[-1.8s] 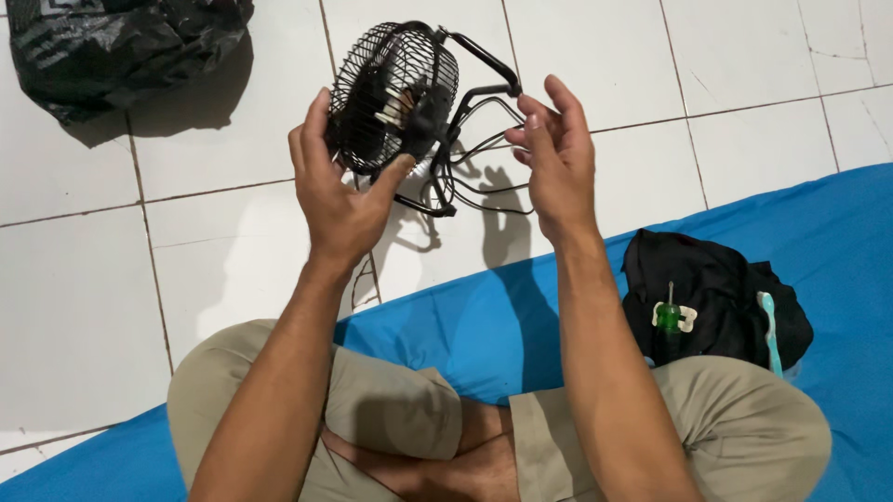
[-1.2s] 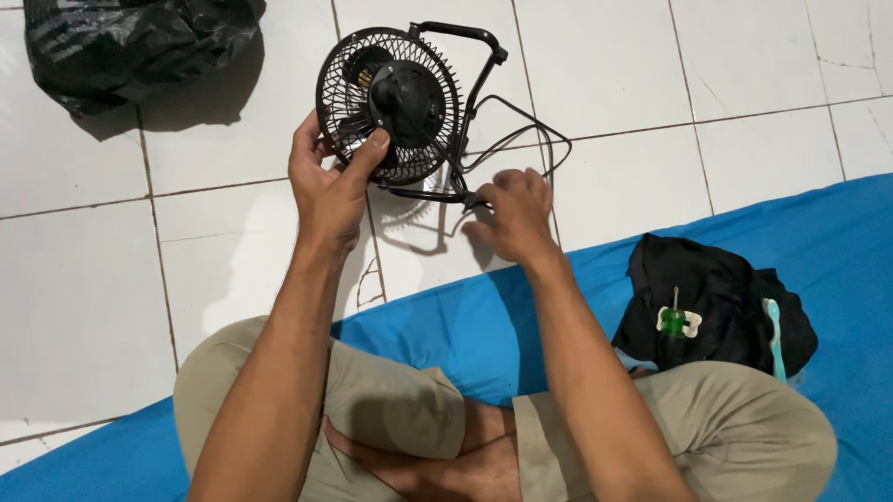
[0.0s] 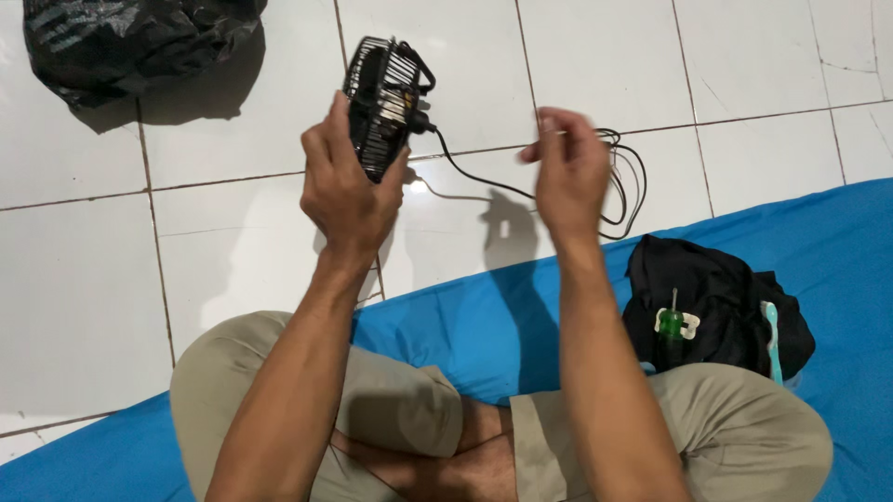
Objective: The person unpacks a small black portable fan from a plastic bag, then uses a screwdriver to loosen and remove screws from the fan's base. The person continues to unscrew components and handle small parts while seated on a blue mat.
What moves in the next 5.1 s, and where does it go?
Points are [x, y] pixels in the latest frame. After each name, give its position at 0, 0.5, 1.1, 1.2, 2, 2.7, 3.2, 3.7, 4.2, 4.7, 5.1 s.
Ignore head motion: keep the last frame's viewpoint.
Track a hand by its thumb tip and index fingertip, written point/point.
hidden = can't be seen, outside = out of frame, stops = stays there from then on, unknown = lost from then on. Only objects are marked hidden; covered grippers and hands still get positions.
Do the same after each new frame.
small black portable fan: [384, 106] [421, 128] [413, 124] [413, 124] [488, 129] [494, 136] [500, 120] [481, 130] [455, 148] [454, 149] [465, 145]
left hand: [405, 145]/[340, 92] [439, 175]/[373, 120] [438, 169]/[352, 112] [434, 168]/[361, 110] [407, 156]/[382, 121] [426, 156]/[419, 149] [425, 160]/[426, 159] [413, 139]/[411, 134] [403, 139]/[400, 136] [395, 165]/[392, 160] [406, 174]/[397, 167]
right hand: [544, 124]/[538, 116] [459, 152]/[461, 123] [444, 173]/[452, 131] [441, 172]/[450, 130] [521, 151]/[531, 137] [543, 146]/[526, 145] [569, 128]/[509, 133] [550, 130]/[496, 144] [504, 149]/[487, 157] [508, 151]/[487, 159] [523, 149]/[488, 157]

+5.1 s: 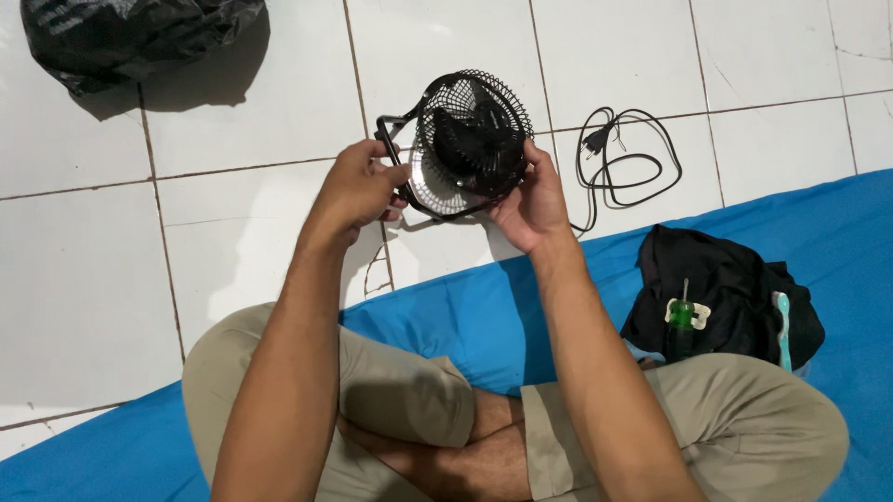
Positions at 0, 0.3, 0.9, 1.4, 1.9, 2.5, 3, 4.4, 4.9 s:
small black portable fan: [470, 137] [471, 136] [477, 125] [479, 123] [478, 120] [469, 126] [472, 127] [462, 117] [463, 117]
green and black screwdriver: [681, 314] [681, 314] [681, 314] [681, 314] [681, 314] [597, 266] [525, 225] [515, 214] [514, 209]
left hand: [410, 166]/[401, 158] [417, 166]/[410, 168] [432, 164]/[424, 166] [432, 160]/[423, 163] [461, 187]/[442, 188] [466, 192]/[453, 188] [447, 194]/[429, 184] [493, 191]/[488, 186] [492, 184]/[491, 175]
right hand: [529, 140]/[493, 148] [537, 141]/[525, 158] [547, 156]/[547, 158] [617, 181]/[622, 173] [696, 286]/[710, 288] [633, 271]/[653, 248] [515, 226]/[523, 216] [508, 217]/[518, 203] [516, 210]/[518, 199]

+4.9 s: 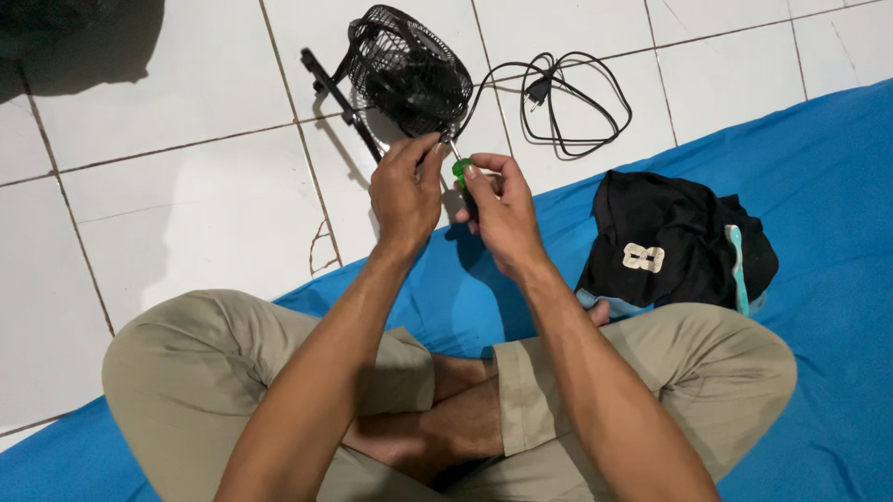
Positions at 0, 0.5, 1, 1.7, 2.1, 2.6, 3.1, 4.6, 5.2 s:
left hand: [440, 147]/[438, 138] [437, 141]/[436, 133] [441, 143]/[439, 135] [439, 145]/[438, 136] [439, 147]/[438, 138] [441, 149]/[439, 140] [442, 149]/[441, 140] [459, 174]/[454, 159] [477, 168]/[471, 162]
right hand: [467, 173]/[470, 162] [463, 186]/[483, 152] [467, 184]/[488, 167] [474, 182]/[479, 184] [465, 186]/[484, 182] [493, 170]/[464, 181] [480, 176]/[478, 167] [475, 172]/[480, 159] [470, 186]/[495, 142]

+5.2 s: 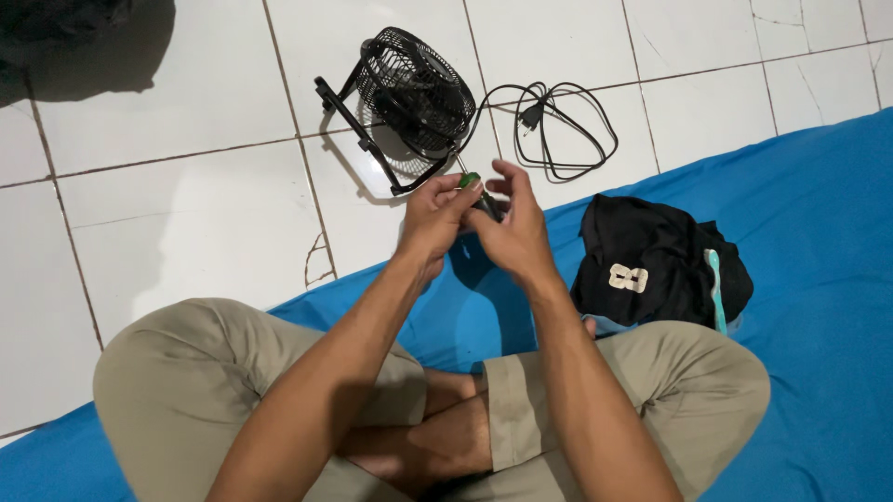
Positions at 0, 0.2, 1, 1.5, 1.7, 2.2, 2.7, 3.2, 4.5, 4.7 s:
small black portable fan: [413, 98] [413, 98] [411, 93] [407, 107] [404, 113] [400, 127] stops
green and black screwdriver: [472, 183] [475, 183] [472, 184] [460, 201] [460, 206] [466, 210] [462, 211] [462, 216] [462, 207] [461, 209]
left hand: [476, 185]/[469, 179] [476, 186]/[466, 176] [435, 172]/[434, 156] [428, 185]/[425, 176] [427, 190]/[425, 181] [430, 200]/[429, 186] stops
right hand: [470, 203]/[494, 161] [481, 208]/[477, 191] [477, 198]/[475, 184] [465, 210]/[457, 215] [457, 219]/[455, 215] [463, 221]/[468, 202] [456, 219]/[460, 201] [454, 230]/[462, 200] [449, 208]/[459, 192] [447, 213]/[459, 196]

